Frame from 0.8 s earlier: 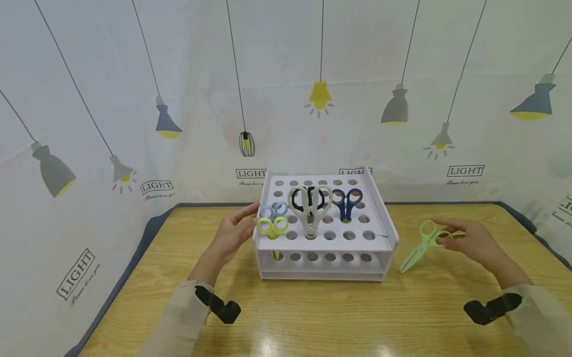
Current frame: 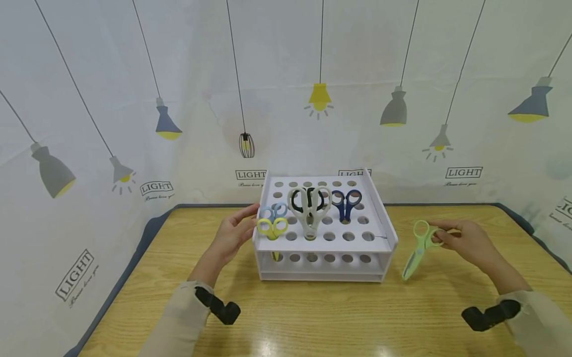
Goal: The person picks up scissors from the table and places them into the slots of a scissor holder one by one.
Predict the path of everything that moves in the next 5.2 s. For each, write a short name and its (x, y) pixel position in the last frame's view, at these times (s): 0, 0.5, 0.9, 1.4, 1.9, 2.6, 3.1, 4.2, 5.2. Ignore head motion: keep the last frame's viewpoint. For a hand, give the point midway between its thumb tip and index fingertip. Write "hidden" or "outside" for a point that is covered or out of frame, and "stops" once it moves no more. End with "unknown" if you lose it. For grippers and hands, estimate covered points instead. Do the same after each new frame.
light green scissors: (421, 246) (419, 234) (418, 229) (394, 223) (360, 209) (354, 211) (350, 220) (349, 228) (348, 231)
right hand: (426, 225) (424, 212) (421, 208) (395, 198) (364, 184) (356, 190) (350, 204) (347, 212) (347, 218)

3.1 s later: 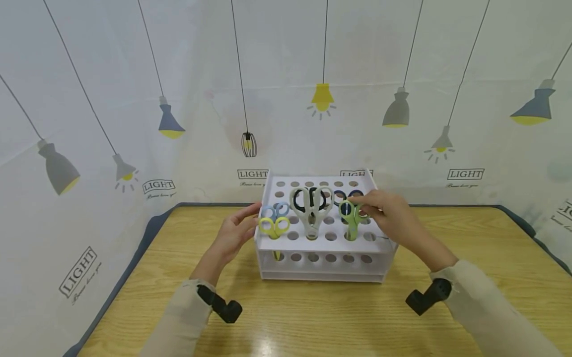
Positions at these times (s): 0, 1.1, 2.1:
right hand: (352, 204) (349, 213) (349, 218)

